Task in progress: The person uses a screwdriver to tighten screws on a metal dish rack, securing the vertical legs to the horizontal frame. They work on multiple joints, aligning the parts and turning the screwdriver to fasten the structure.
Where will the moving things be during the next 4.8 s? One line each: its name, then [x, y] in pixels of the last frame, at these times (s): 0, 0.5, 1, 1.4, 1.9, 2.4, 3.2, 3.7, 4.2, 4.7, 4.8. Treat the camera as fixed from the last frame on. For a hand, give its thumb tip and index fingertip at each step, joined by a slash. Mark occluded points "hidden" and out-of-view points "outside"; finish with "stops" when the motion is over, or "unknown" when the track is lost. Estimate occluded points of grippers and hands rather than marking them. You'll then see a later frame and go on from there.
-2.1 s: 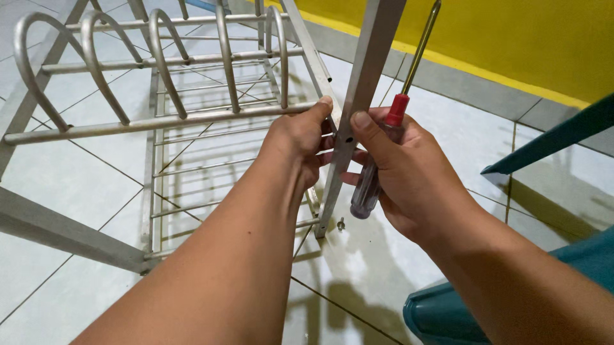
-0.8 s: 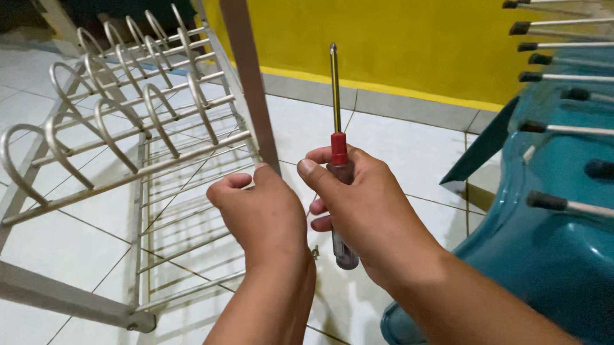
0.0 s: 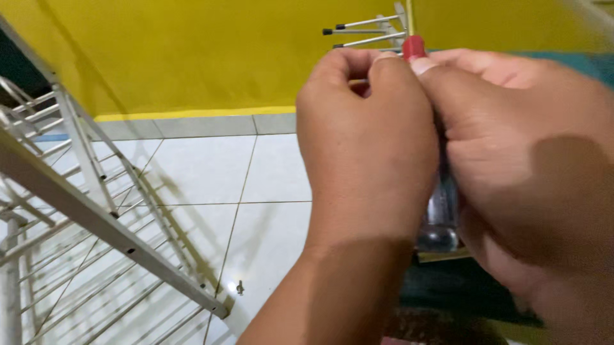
screwdriver with red collar and clear handle: [425, 115] outside outside outside outside [533, 183] [260, 279] outside outside outside outside
metal screw with washer: hidden hidden hidden hidden [578, 38] [474, 11] [196, 160] [231, 289] [242, 311] [255, 304] [257, 302]
left hand: [387, 58]/[397, 72] outside/[586, 125] outside outside/[612, 97] [576, 45]/[583, 45] [467, 2]/[459, 9] [183, 153]/[187, 159] [227, 291]/[227, 294] [243, 315]/[249, 314] [254, 305]/[260, 305] [255, 303]/[260, 303]
right hand: [415, 67]/[378, 75] [611, 130]/[563, 141] outside outside outside [533, 135]/[517, 113] [259, 268]/[247, 250] outside outside [277, 339]/outside [277, 337]/outside

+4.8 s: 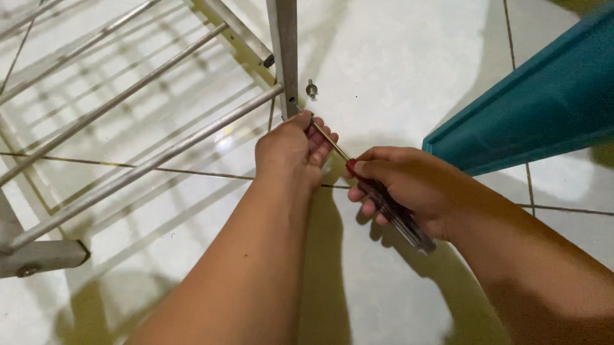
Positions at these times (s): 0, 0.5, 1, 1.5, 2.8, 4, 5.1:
screwdriver with red collar and clear handle: [365, 178] [353, 175] [343, 168] [342, 164] [339, 167] [333, 177] [344, 166]
metal dish rack frame: [134, 96] [134, 96] [134, 96] [129, 113] [140, 93] [141, 93] [137, 85]
metal screw with washer: [306, 115] [302, 109] [294, 104] stops
left hand: [303, 114]/[311, 117] [296, 105]/[301, 107] [292, 100]/[285, 93] [286, 110]/[286, 105] [266, 64]/[272, 74] [265, 69]/[274, 82] [269, 72]/[277, 86]
right hand: [351, 161]/[349, 176] [345, 155]/[340, 170] [335, 151]/[333, 161] [337, 150]/[330, 159] [334, 152]/[329, 160] [326, 159]/[325, 173] [333, 152]/[330, 167]

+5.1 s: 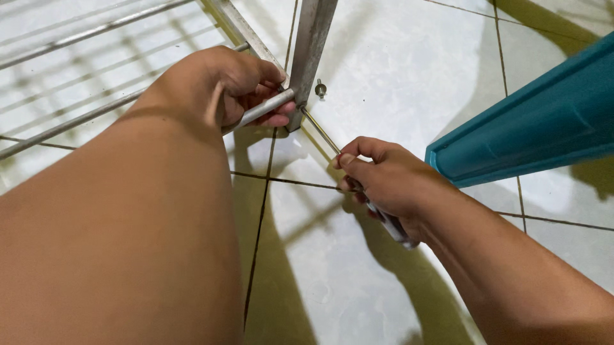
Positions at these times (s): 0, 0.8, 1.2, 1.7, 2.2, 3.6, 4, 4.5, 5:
screwdriver with red collar and clear handle: [352, 173] [354, 177] [355, 181] [354, 184] [353, 184] [357, 164] [357, 168] [359, 170] [362, 165]
metal dish rack frame: [149, 72] [152, 73] [150, 75] [149, 76] [149, 71] [161, 60] [164, 54] stops
left hand: [280, 73]/[287, 89] [284, 75]/[287, 92] [283, 77]/[286, 92] [284, 78]/[288, 93] [281, 80]/[290, 105] [282, 75]/[290, 98] stops
right hand: [342, 159]/[338, 173] [345, 162]/[336, 179] [341, 158]/[337, 177] [334, 173]/[347, 178] [340, 151]/[331, 178] [350, 168]/[345, 168] [354, 187]/[362, 190] [367, 197]/[375, 194] [376, 186]/[387, 188]

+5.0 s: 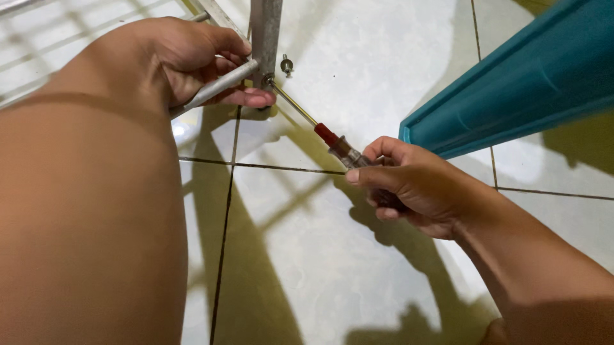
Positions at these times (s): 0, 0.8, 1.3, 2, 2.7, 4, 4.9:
left hand: [244, 48]/[255, 77] [245, 48]/[258, 75] [246, 48]/[260, 75] [253, 40]/[266, 72] [258, 42]/[268, 71] [254, 28]/[264, 67] [251, 34]/[266, 70]
right hand: [350, 164]/[362, 167] [361, 149]/[353, 173] [364, 147]/[358, 172] [351, 151]/[354, 165] [353, 163]/[349, 178] [367, 133]/[365, 160] [360, 140]/[354, 170]

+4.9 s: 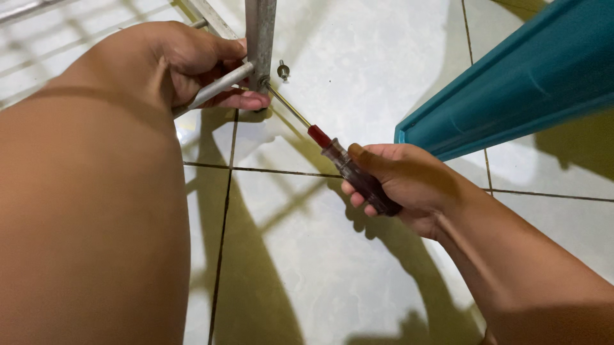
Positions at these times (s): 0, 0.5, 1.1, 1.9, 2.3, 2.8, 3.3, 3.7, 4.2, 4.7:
screwdriver with red collar and clear handle: [331, 148] [330, 148] [331, 146] [334, 142] [322, 153] [329, 146] [320, 150] [329, 145] [318, 150] [325, 145]
left hand: [247, 40]/[263, 75] [249, 46]/[263, 75] [259, 57]/[266, 86] [254, 52]/[262, 78] [251, 51]/[264, 79] [247, 46]/[254, 74] stops
right hand: [356, 143]/[351, 173] [345, 156]/[347, 173] [342, 153]/[352, 166] [338, 155]/[349, 167] [333, 147]/[326, 184] [332, 151]/[344, 161] [330, 147]/[326, 173] [333, 149]/[342, 166] [320, 149]/[329, 176] [328, 140]/[329, 163]

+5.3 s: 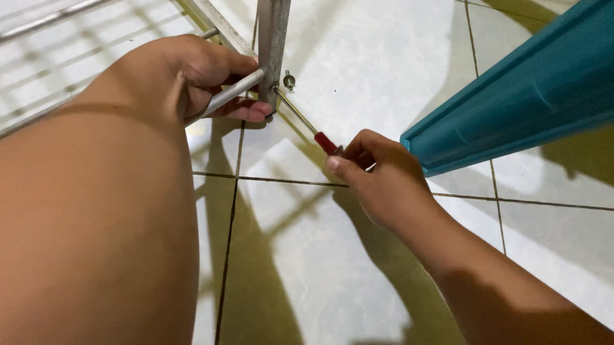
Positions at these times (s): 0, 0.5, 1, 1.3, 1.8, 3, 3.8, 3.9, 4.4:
screwdriver with red collar and clear handle: [333, 151] [328, 152] [334, 152] [332, 149] [332, 152] [343, 161] [365, 148] [365, 147] [378, 137]
metal dish rack frame: [117, 40] [119, 35] [121, 37] [122, 36] [120, 38] [132, 70] stops
left hand: [255, 58]/[262, 82] [254, 57]/[262, 82] [256, 58]/[264, 82] [257, 56]/[264, 82] [255, 54]/[265, 81] [256, 70]/[246, 63] [299, 91]/[288, 71] [298, 98]/[288, 84] [328, 82]/[321, 84]
right hand: [327, 161]/[344, 167] [327, 151]/[331, 175] [330, 157]/[343, 167] [333, 147]/[338, 174] [322, 159]/[341, 173] [332, 154]/[334, 168] [353, 138]/[356, 156] [354, 138]/[356, 156] [370, 129]/[369, 140]

